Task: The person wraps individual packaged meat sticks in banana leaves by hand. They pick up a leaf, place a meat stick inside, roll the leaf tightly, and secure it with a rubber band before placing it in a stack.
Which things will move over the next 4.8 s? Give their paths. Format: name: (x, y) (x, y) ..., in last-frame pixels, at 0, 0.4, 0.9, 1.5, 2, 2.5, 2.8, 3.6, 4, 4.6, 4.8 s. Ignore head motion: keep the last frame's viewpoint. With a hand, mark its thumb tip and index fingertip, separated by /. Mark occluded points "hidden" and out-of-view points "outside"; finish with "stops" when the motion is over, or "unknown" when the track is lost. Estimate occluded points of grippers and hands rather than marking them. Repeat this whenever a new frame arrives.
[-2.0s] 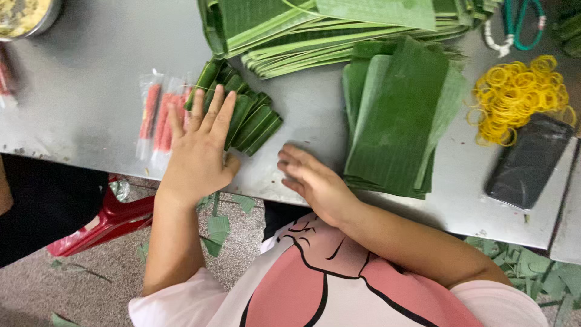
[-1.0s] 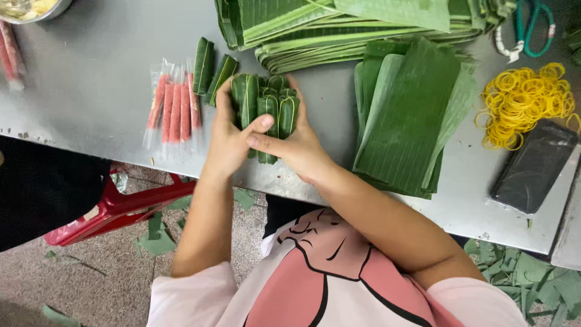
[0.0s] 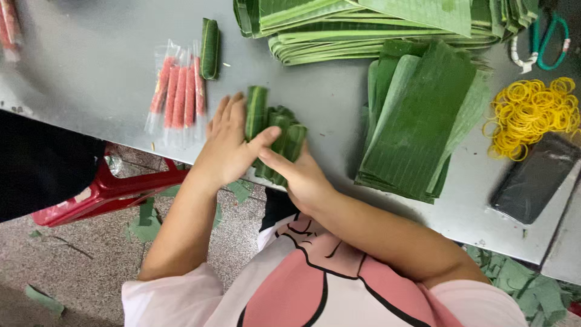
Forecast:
bunch of leaf-wrapped rolls: (275, 136) (327, 131) (406, 139) (415, 155) (410, 158) (246, 221) (247, 207) (250, 201) (250, 199) (251, 198) (241, 200)
yellow rubber band: hidden hidden hidden hidden hidden hidden hidden hidden hidden (261, 220) (247, 212)
left hand: (277, 134)/(242, 89) (324, 183)/(288, 76) (392, 202)/(377, 79) (398, 200)/(410, 128) (387, 204)/(410, 110) (234, 215)/(245, 185) (280, 216)/(224, 196) (281, 210)/(221, 196) (266, 207)/(224, 189) (283, 208)/(219, 190) (280, 204)/(218, 190)
right hand: (266, 156)/(274, 127) (307, 194)/(373, 104) (387, 203)/(472, 105) (396, 202)/(469, 100) (380, 196)/(391, 138) (287, 233)/(245, 170) (292, 195)/(273, 164) (544, 106)/(552, 99) (214, 190)/(210, 187) (293, 218)/(288, 215) (242, 200)/(243, 199)

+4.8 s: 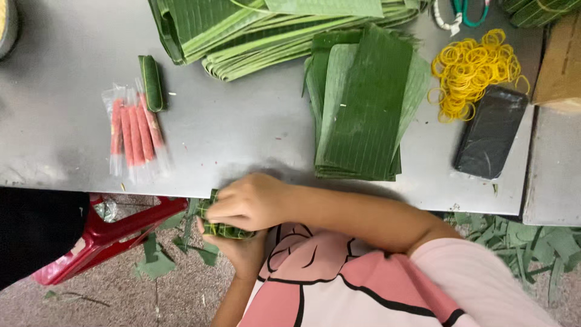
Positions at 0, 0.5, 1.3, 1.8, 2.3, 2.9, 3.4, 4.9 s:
bunch of leaf-wrapped rolls: (225, 221) (231, 213) (245, 144) (281, 123) hidden hidden hidden hidden
large banana leaf sheet: (324, 7) (324, 7) (324, 7) (324, 7) (324, 7) outside (370, 3) outside
left hand: (265, 217)/(199, 216) (267, 212)/(207, 221) (280, 166)/(217, 138) (293, 176)/(223, 140) (313, 59)/(305, 31) outside outside outside/(4, 128)
right hand: (220, 222)/(222, 221) (210, 174)/(206, 175) (276, 137)/(266, 118) (287, 163)/(306, 94) outside outside (399, 31)/(394, 6) (350, 65)/(360, 72)

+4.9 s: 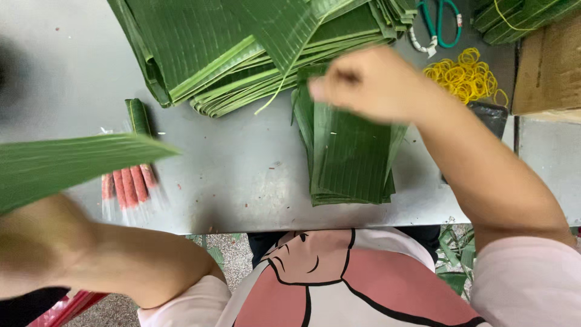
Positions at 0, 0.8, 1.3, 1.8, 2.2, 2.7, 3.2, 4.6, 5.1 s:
dark banana leaf wrapper with yellow edge: (64, 163) (262, 79) (331, 75) (268, 104) (291, 73) (284, 81) (422, 132) (360, 121) (360, 121)
small cut banana leaf piece: (352, 154) (352, 154) (377, 128) (492, 110) (448, 120) (372, 119) (371, 84) stops
pale banana leaf piece: hidden hidden hidden (351, 96) (343, 130) (338, 103) hidden (354, 123) (356, 124)
packaged pink meat stick: (106, 186) (106, 186) (106, 186) (106, 186) (106, 186) (106, 186) (106, 186) (106, 186) (111, 145)
left hand: outside (314, 151)/(328, 133) (334, 144)/(326, 122) (334, 139)/(331, 127) (323, 140)/(314, 117) (317, 130)/(311, 113) (362, 191)/(375, 179) (326, 203)/(329, 193) (118, 151)/(102, 155)
right hand: (317, 93)/(330, 95) (375, 128)/(418, 79) (373, 113)/(402, 70) (428, 127)/(440, 99) (393, 189)/(411, 145) (377, 193)/(364, 165) (440, 149)/(420, 122) (350, 174)/(336, 158) (351, 179)/(340, 158)

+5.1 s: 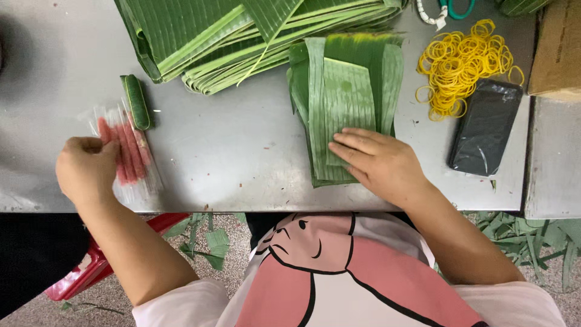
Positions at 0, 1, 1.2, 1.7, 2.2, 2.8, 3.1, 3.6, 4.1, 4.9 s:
dark banana leaf wrapper with yellow edge: (350, 104) (350, 104) (350, 104) (350, 104) (350, 104) (360, 124) (350, 125) (352, 123) (351, 113) (346, 102)
pale banana leaf piece: (347, 107) (347, 107) (347, 107) (352, 102) (352, 96) (353, 83) (345, 120) (353, 115) hidden hidden
packaged pink meat stick: (105, 136) (363, 145) (367, 144) hidden hidden (342, 96) hidden hidden hidden hidden
left hand: (113, 142)/(98, 146) (330, 140)/(313, 150) (344, 145)/(333, 139) (352, 131)/(351, 123) (350, 130)/(348, 117) (336, 193)/(347, 163) (337, 174)/(343, 157) (352, 127)/(344, 110) (345, 118)/(338, 109) (333, 108)/(330, 96)
right hand: (343, 168)/(332, 147) (383, 150)/(393, 155) (372, 151)/(381, 142) (370, 140)/(367, 128) (369, 136)/(366, 123) (378, 119)/(368, 94) (369, 165)/(362, 135) (366, 157)/(363, 134) (365, 130)/(360, 116) (362, 109)/(360, 94)

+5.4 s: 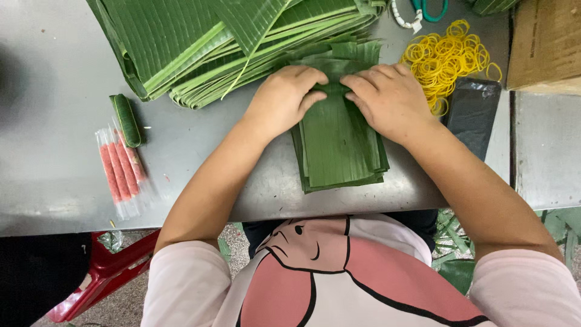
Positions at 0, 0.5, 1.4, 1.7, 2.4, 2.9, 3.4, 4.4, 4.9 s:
dark banana leaf wrapper with yellow edge: (333, 86) (332, 84) (362, 158) (352, 153) (355, 181) (361, 182) (367, 183) (369, 205) (373, 199)
left hand: (324, 98)/(322, 81) (335, 94)/(318, 51) (343, 209)/(344, 112) (353, 197)/(344, 110) (341, 197)/(379, 185) (353, 194)/(374, 191) (350, 193)/(373, 164) (362, 241)/(371, 166) (366, 232)/(371, 153)
right hand: (349, 99)/(341, 78) (361, 95)/(356, 58) (363, 205)/(379, 117) (355, 192)/(350, 139) (352, 199)/(350, 190) (359, 194)/(356, 193) (379, 170)/(369, 159) (387, 161)/(378, 158) (389, 181)/(385, 163)

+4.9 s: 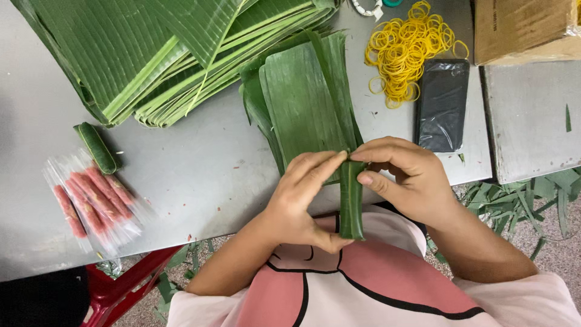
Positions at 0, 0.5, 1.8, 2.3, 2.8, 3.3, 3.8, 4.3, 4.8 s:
large banana leaf sheet: (200, 27) (200, 27) (200, 27) (200, 27) (200, 27) (192, 32) (205, 103) (167, 75) (352, 94)
dark banana leaf wrapper with yellow edge: (351, 200) (319, 185) (261, 151) (306, 173) (298, 205) (177, 157) (170, 162) (159, 170) (159, 170)
yellow rubber band: hidden (379, 88) (290, 185) (312, 179) (313, 206) hidden hidden hidden (169, 159)
left hand: (349, 234)/(340, 156) (332, 222)/(301, 144) (252, 178)/(281, 121) (337, 201)/(278, 134) (306, 244)/(299, 163) (205, 175)/(153, 133) (117, 136)/(158, 80) (67, 87)/(88, 66) (324, 150)/(334, 137)
right hand: (366, 178)/(359, 161) (377, 100)/(382, 92) (318, 212)/(319, 193) (339, 184)/(309, 157) (320, 164)/(313, 174) (213, 83)/(181, 54) (326, 72)/(320, 80) (519, 134)/(512, 153) (393, 147)/(378, 130)

